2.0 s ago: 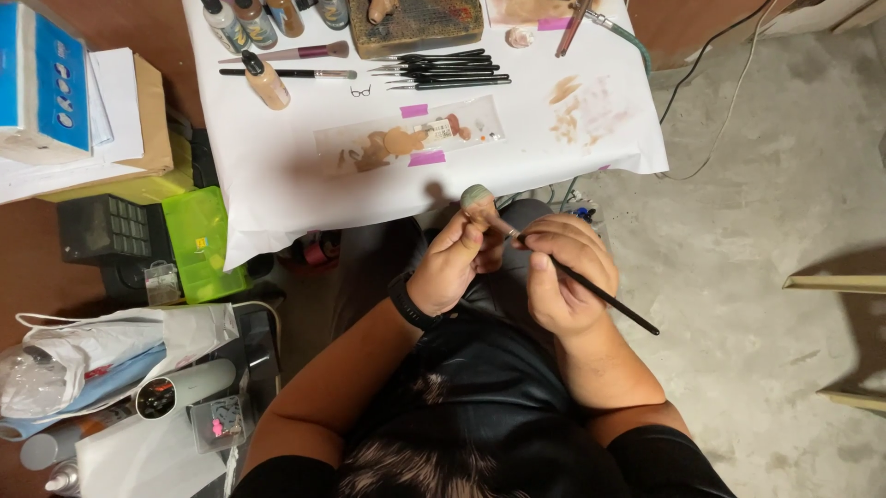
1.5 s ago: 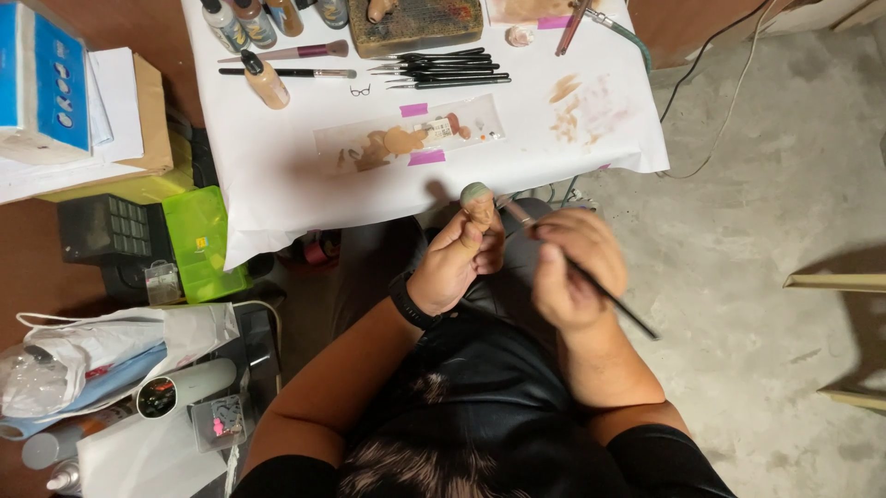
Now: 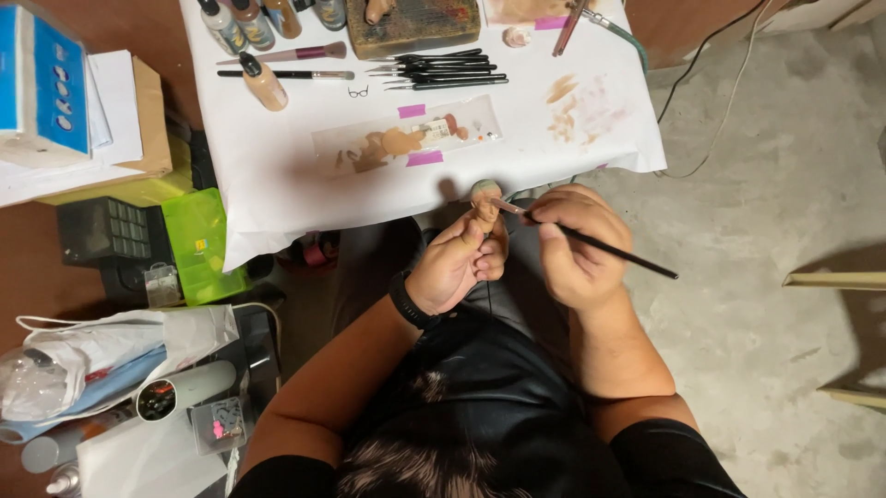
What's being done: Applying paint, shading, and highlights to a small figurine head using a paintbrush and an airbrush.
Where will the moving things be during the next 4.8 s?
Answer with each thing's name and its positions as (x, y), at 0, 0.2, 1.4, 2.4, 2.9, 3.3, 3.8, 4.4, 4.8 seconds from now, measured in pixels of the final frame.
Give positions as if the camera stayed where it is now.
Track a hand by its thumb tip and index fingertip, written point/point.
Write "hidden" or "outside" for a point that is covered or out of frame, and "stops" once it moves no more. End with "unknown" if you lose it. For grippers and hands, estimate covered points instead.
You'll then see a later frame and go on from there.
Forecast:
small figurine head on a stick: (486, 201) (484, 201) (445, 186) (478, 194) (475, 195) (474, 198) (480, 201) stops
long black-handled paintbrush: (584, 238) (589, 238) (590, 104) (594, 195) (611, 204) (594, 213) (596, 228) (628, 218) (599, 236)
left hand: (479, 218)/(497, 226) (477, 217)/(498, 228) (441, 200)/(467, 210) (471, 214)/(494, 229) stops
right hand: (541, 217)/(536, 219) (546, 220)/(540, 222) (568, 110)/(563, 125) (545, 193)/(538, 188) (563, 201)/(555, 199) (543, 203)/(535, 205) (550, 221)/(539, 217) (584, 210)/(572, 204) (554, 227)/(546, 227)

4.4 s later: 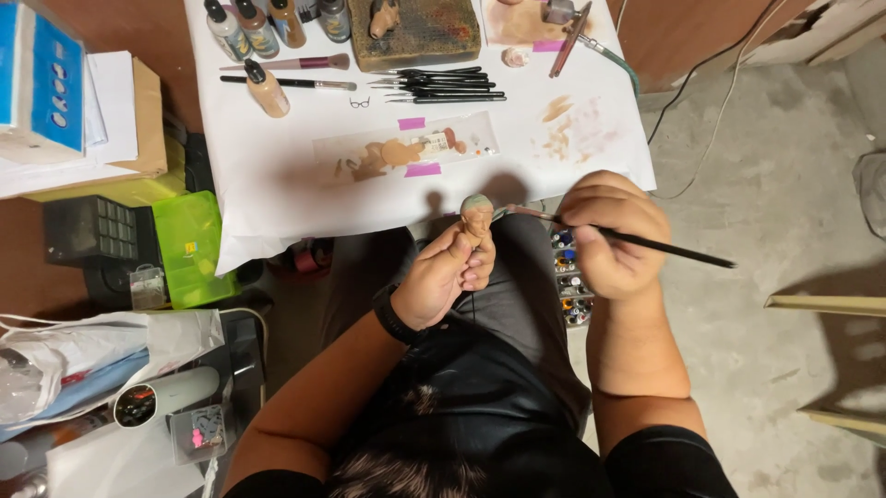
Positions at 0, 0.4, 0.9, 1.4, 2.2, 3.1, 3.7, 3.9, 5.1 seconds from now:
long black-handled paintbrush: (619, 237) (591, 253) (589, 261) (608, 259) (578, 255) (581, 265) (578, 254) (569, 256) (579, 251)
right hand: (577, 227)/(566, 221) (548, 243)/(540, 242) (545, 251)/(538, 251) (570, 255)/(559, 247) (548, 251)/(542, 242) (545, 259)/(536, 255) (547, 246)/(539, 240) (533, 249)/(527, 245) (547, 249)/(541, 242)

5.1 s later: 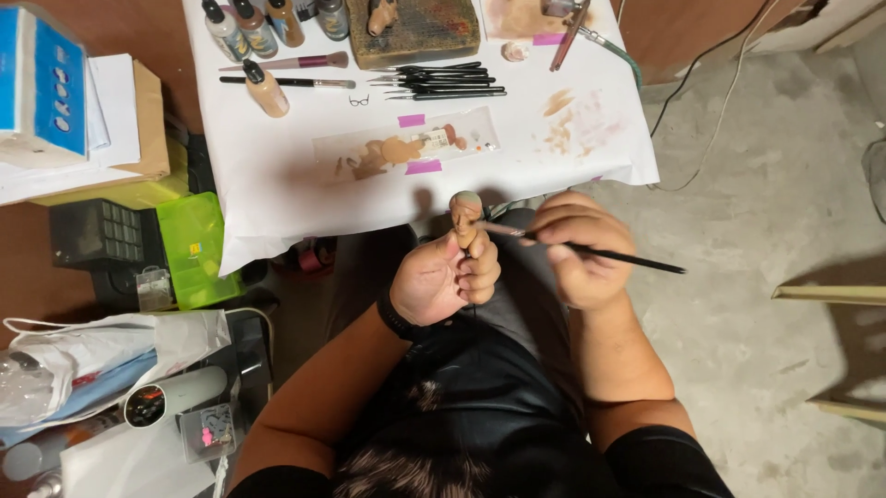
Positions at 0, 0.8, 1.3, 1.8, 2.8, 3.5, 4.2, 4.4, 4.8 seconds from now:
small figurine head on a stick: (465, 213) (461, 215) (465, 211) (462, 186) (499, 197) (510, 183) (634, 145) (648, 146) (651, 145)
long black-handled paintbrush: (579, 248) (573, 258) (564, 273) (588, 227) (655, 262) (663, 265) (643, 289) (652, 282) (661, 275)
left hand: (458, 233)/(476, 249) (450, 233)/(470, 252) (458, 225)/(478, 242) (457, 204)/(480, 214) (490, 212)/(502, 221) (500, 203)/(524, 223) (645, 164)/(652, 188) (661, 164)/(662, 188) (655, 163)/(673, 182)
right hand: (546, 246)/(540, 239) (538, 248)/(532, 244) (531, 261)/(521, 253) (557, 212)/(551, 204) (631, 256)/(630, 244) (645, 258)/(645, 244) (612, 256)/(629, 260) (620, 251)/(637, 259) (626, 247)/(641, 259)

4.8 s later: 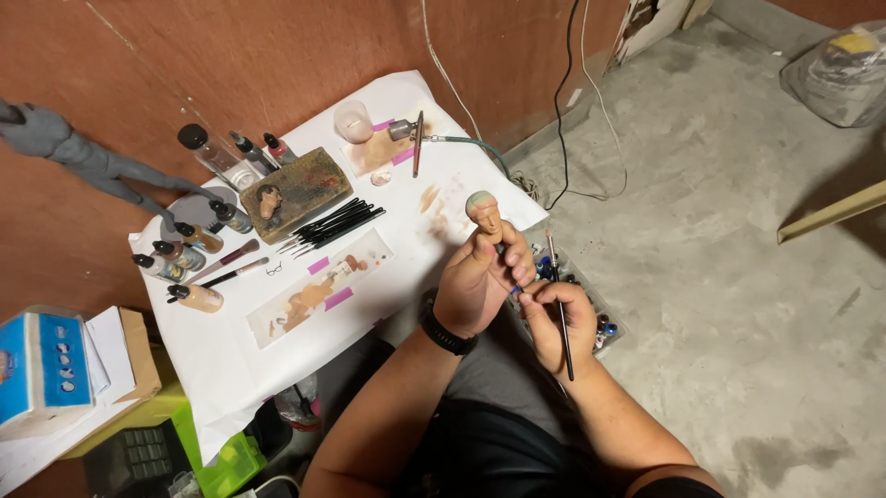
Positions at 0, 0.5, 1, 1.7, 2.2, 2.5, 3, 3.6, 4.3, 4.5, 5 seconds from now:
small figurine head on a stick: (485, 214) (469, 223) (458, 232) (464, 244) (468, 245) (469, 246) (470, 246) (472, 245) (471, 247) (470, 248) (455, 253)
long black-handled paintbrush: (561, 307) (548, 317) (541, 322) (558, 314) (555, 321) (560, 321) (556, 318) (563, 312) (570, 307) stops
left hand: (484, 231)/(510, 236) (466, 242)/(495, 234) (455, 249)/(486, 252) (461, 258)/(490, 264) (463, 261)/(490, 261) (465, 260)/(493, 264) (465, 260)/(487, 264) (468, 261)/(490, 262) (466, 261)/(491, 264) (465, 262)/(488, 266) (453, 270)/(477, 279)
right hand: (522, 295)/(537, 301) (508, 306)/(525, 313) (504, 314)/(518, 315) (523, 305)/(527, 293) (519, 307)/(519, 297) (527, 308)/(525, 296) (518, 305)/(518, 295) (525, 298)/(524, 290) (531, 293)/(533, 288) (531, 290)/(531, 284) (544, 296)/(544, 288)

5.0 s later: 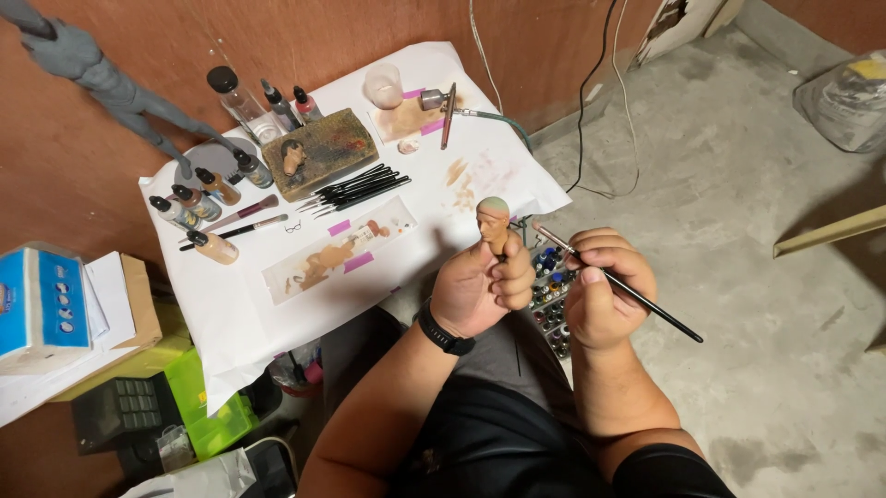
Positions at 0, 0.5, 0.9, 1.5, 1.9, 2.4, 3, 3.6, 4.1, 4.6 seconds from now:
small figurine head on a stick: (493, 221) (491, 223) (485, 221) (304, 232) (208, 270) (203, 279) (210, 280) stops
long black-handled paintbrush: (615, 281) (604, 283) (603, 280) (528, 281) (498, 293) stops
left hand: (489, 239)/(513, 250) (486, 247)/(508, 253) (481, 244)/(504, 250) (308, 243)/(332, 244) (212, 286)/(244, 283) (209, 296)/(240, 285) (211, 298)/(247, 287) (209, 299)/(246, 288) (208, 302)/(247, 289) (215, 293)/(247, 284)
right hand: (585, 269)/(584, 263) (575, 273)/(575, 265) (575, 271)/(574, 262) (515, 279)/(507, 276) (488, 291)/(485, 296) stops

